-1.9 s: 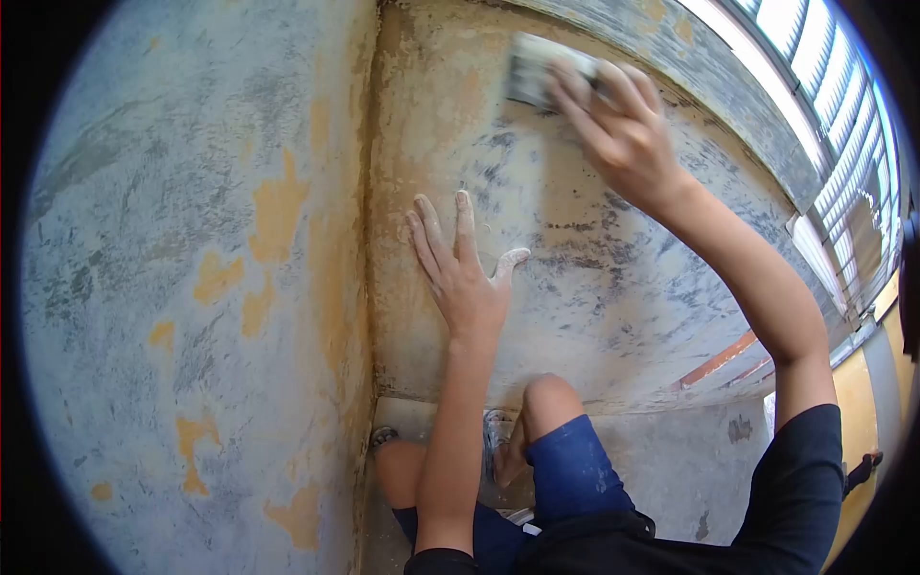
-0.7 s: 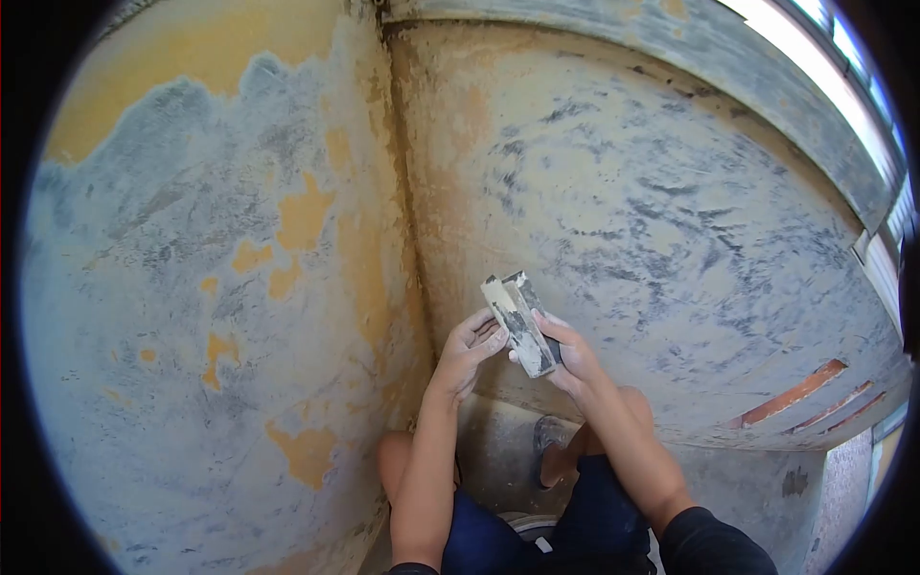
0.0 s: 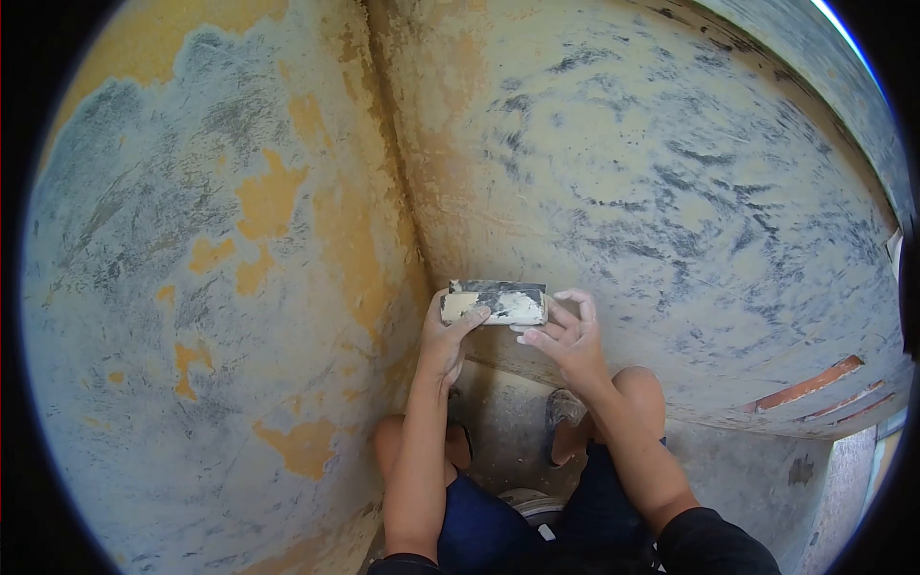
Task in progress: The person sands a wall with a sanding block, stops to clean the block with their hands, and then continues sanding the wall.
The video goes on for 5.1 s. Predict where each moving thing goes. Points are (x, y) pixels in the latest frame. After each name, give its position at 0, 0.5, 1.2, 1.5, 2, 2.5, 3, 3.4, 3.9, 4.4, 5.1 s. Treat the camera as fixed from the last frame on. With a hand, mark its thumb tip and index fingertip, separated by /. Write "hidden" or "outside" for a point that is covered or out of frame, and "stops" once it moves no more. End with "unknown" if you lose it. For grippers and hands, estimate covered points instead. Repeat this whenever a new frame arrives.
dusty dark sandpaper sheet: (494, 303) (508, 329) (507, 318) (506, 318) (496, 313) (529, 298) (536, 200) (518, 172) (485, 163) (496, 159) (438, 92)
brown rectangular sanding block: hidden hidden hidden hidden (506, 301) (538, 271) (545, 179) (551, 140) (516, 125) (523, 117) (477, 43)
left hand: (483, 310)/(470, 290) (502, 346)/(497, 324) (501, 314)/(499, 310) (497, 307)/(487, 309) (477, 296)/(477, 292) (500, 272)/(465, 264) (519, 154)/(498, 160) (530, 141)/(481, 142) (514, 139)/(463, 145) (513, 131)/(499, 138) (475, 61)/(469, 67)
right hand: (532, 329)/(550, 298) (531, 323)/(541, 297) (517, 329)/(535, 299) (500, 361)/(526, 313) (522, 337)/(526, 310) (551, 302)/(561, 273) (569, 214)/(586, 182) (588, 181)/(598, 139) (551, 163)/(525, 113) (544, 151)/(512, 90) (508, 101)/(481, 37)

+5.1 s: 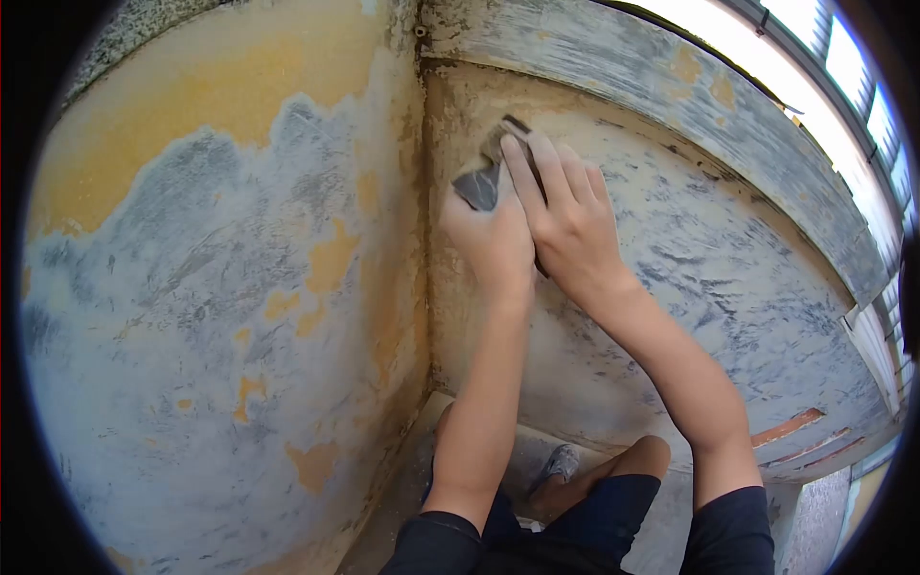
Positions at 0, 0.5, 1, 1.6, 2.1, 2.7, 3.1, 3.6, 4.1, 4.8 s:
dusty dark sandpaper sheet: (480, 188) (493, 180) (542, 213) (524, 186) (505, 171) (514, 194) (495, 172) (502, 324) (496, 347) (479, 371)
brown rectangular sanding block: (517, 151) (530, 139) (575, 169) (558, 145) (541, 133) (550, 152) (536, 135) (568, 346) (549, 384) (516, 378)
left hand: (514, 167)/(506, 165) (524, 150)/(515, 148) (561, 177)/(547, 174) (553, 167)/(551, 171) (539, 154)/(533, 158) (542, 171)/(544, 175) (524, 149)/(523, 153) (489, 297)/(484, 284) (482, 321)/(486, 309) (483, 372)/(482, 356)
right hand: (535, 207)/(524, 151) (547, 193)/(539, 135) (585, 211)/(575, 155) (581, 198)/(568, 141) (562, 186)/(552, 132) (566, 204)/(557, 146) (548, 185)/(542, 130) (567, 362)/(582, 331) (562, 369)/(556, 348) (506, 389)/(512, 363)

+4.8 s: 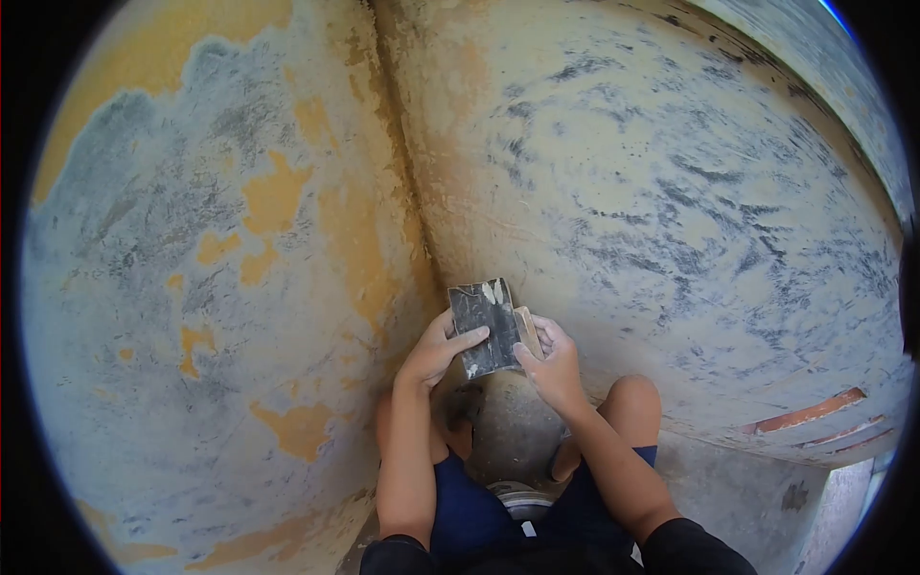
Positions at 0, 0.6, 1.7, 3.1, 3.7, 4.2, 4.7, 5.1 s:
dusty dark sandpaper sheet: (484, 326) (499, 334) (511, 316) (521, 320) (521, 318) (515, 316) stops
left hand: (485, 326)/(488, 309) (491, 340)/(480, 301) (507, 343)/(500, 308) (508, 339)/(507, 313) (505, 324)/(506, 310) (502, 326)/(501, 318) (513, 325)/(509, 309) (509, 327)/(507, 318)

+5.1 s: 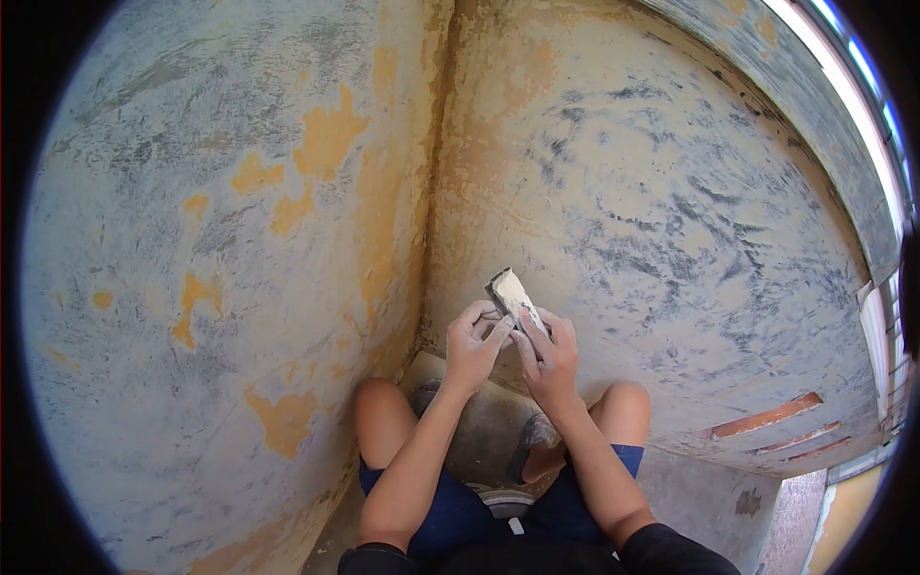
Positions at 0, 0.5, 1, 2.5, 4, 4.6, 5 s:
dusty dark sandpaper sheet: (516, 305) (527, 301) (538, 273) (631, 93) (633, 57) (625, 47) (646, 67)
left hand: (509, 320)/(506, 312) (514, 316)/(516, 314) (527, 286)/(531, 288) (556, 268)/(520, 229) (556, 267)/(528, 223) stops
right hand: (516, 337)/(525, 310) (536, 329)/(529, 300) (560, 308)/(540, 278) (653, 136)/(629, 92) (652, 90)/(629, 49) (644, 81)/(623, 42) (665, 102)/(647, 64)

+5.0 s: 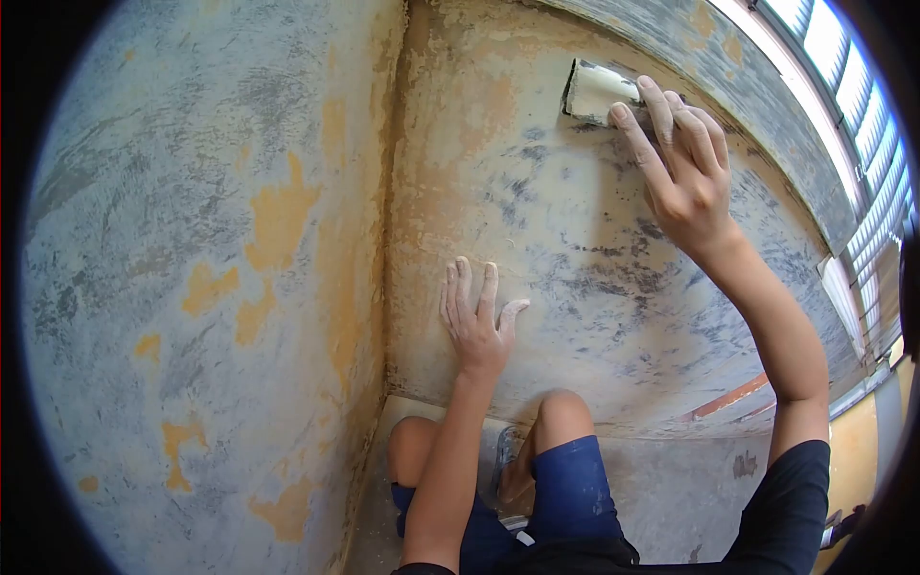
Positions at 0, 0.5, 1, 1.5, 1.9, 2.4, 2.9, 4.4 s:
dusty dark sandpaper sheet: (612, 98) (622, 113) (627, 106) (628, 122) (613, 105) (611, 106) (605, 115) (608, 103)
right hand: (631, 133)/(614, 96) (632, 143)/(622, 105) (639, 139)/(627, 103) (644, 153)/(631, 118) (632, 138)/(617, 103) (635, 144)/(621, 105) (627, 148)/(611, 111) (636, 138)/(617, 103)

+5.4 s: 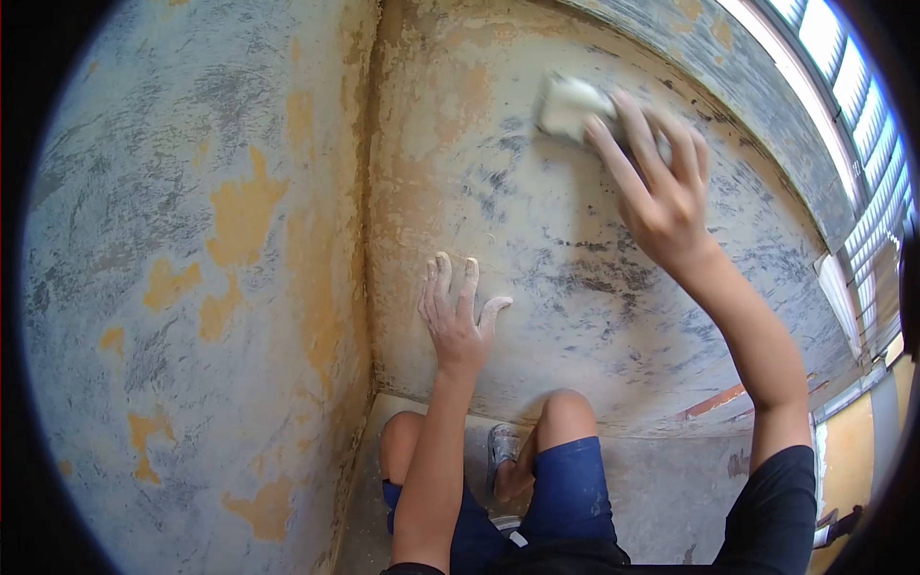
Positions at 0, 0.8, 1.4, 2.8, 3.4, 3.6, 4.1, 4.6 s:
dusty dark sandpaper sheet: (586, 114) (475, 30) (540, 64) (460, 20) (526, 52) (580, 80) (601, 120) (590, 150)
right hand: (608, 148)/(590, 110) (529, 81)/(509, 45) (579, 102)/(559, 61) (529, 63)/(493, 15) (566, 82)/(534, 47) (608, 114)/(584, 77) (618, 153)/(600, 116) (600, 181)/(588, 145)

